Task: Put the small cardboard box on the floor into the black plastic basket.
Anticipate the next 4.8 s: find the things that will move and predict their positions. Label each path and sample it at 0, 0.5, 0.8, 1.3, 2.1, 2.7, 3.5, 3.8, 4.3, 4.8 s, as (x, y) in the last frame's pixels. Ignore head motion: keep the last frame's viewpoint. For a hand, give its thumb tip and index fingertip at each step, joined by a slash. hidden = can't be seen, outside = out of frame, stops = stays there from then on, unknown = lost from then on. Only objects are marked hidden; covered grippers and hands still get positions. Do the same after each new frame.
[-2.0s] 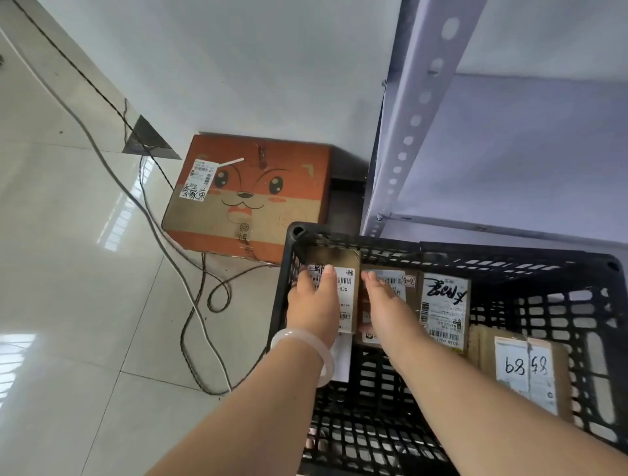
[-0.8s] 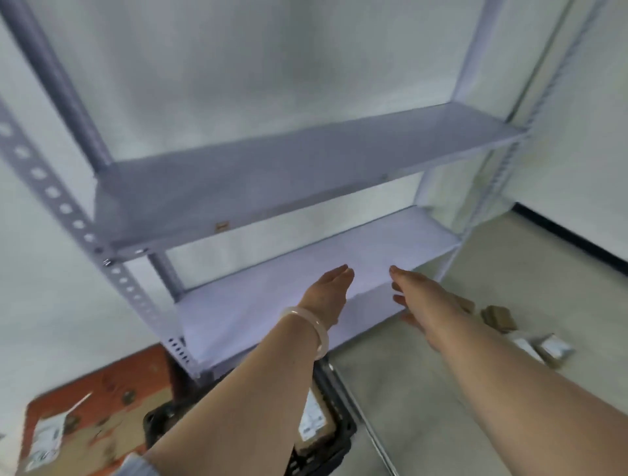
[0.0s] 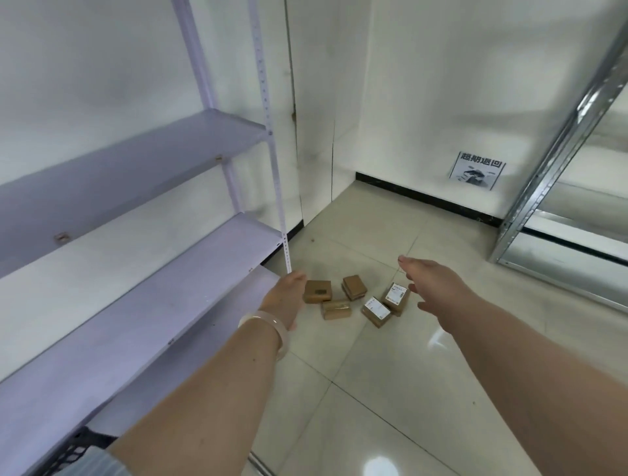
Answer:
taped cardboard box with red-logo label: (337, 310) (337, 310) (337, 310) (337, 310) (337, 310) (341, 309) (323, 174) (308, 158) (165, 222) outside
left hand: (304, 276)/(305, 271) (332, 224)/(332, 224) (326, 210)/(326, 212) (330, 240)/(329, 242) (335, 309)/(335, 297) (329, 298)/(330, 303) (303, 160)/(316, 163) (284, 145)/(300, 143) (103, 217)/(135, 206) outside
right hand: (400, 255)/(401, 260) (399, 215)/(405, 222) (380, 210)/(385, 216) (367, 238)/(367, 244) (344, 311)/(348, 314) (351, 293)/(345, 297) (336, 152)/(327, 151) (324, 132)/(309, 135) (179, 189)/(150, 194) outside

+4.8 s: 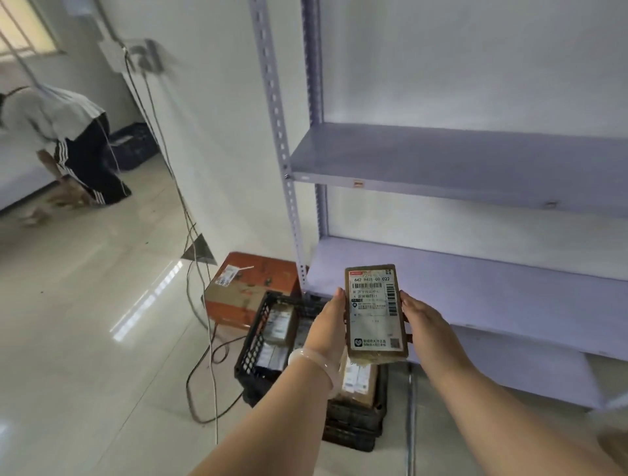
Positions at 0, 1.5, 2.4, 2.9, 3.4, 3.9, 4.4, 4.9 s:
taped cardboard box with red-logo label: (375, 312) (305, 330) hidden hidden hidden hidden hidden hidden
left hand: (343, 289)/(367, 296) (303, 320)/(296, 319) (407, 225)/(407, 230) unknown
right hand: (404, 297)/(380, 294) (316, 322)/(314, 335) (441, 242)/(434, 253) outside unknown

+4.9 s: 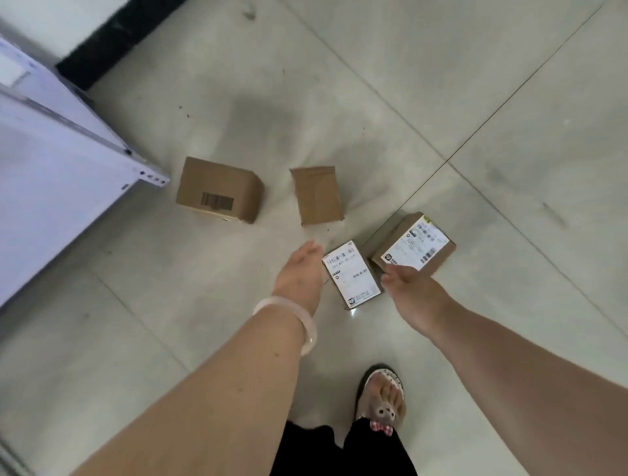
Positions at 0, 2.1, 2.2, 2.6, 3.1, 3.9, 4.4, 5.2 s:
small cardboard box with plain white label: (351, 275) hidden hidden hidden hidden hidden outside outside

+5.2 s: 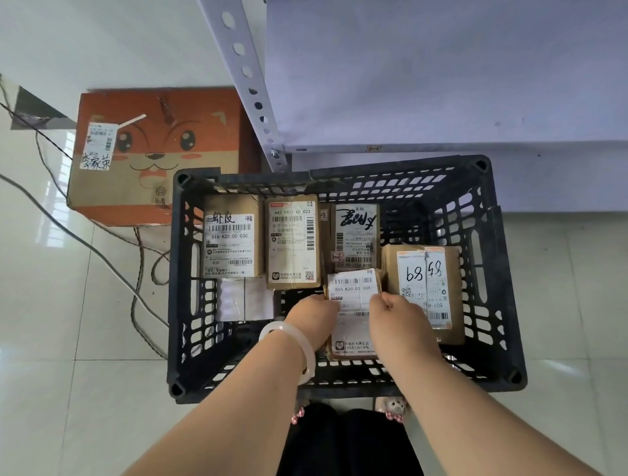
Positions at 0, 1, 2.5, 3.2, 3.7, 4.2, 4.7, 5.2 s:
left hand: (336, 303)/(337, 304) (331, 291)/(336, 302) unknown
right hand: (378, 294)/(369, 300) (352, 298)/(354, 286) unknown

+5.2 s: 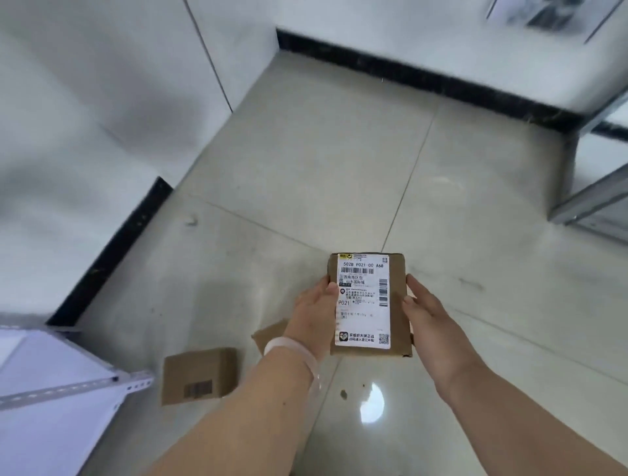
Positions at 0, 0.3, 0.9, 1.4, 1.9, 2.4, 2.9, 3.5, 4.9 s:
cardboard box with yellow-logo label: (369, 304) (376, 75) hidden hidden hidden hidden hidden hidden hidden
left hand: (333, 287)/(346, 278) outside unknown

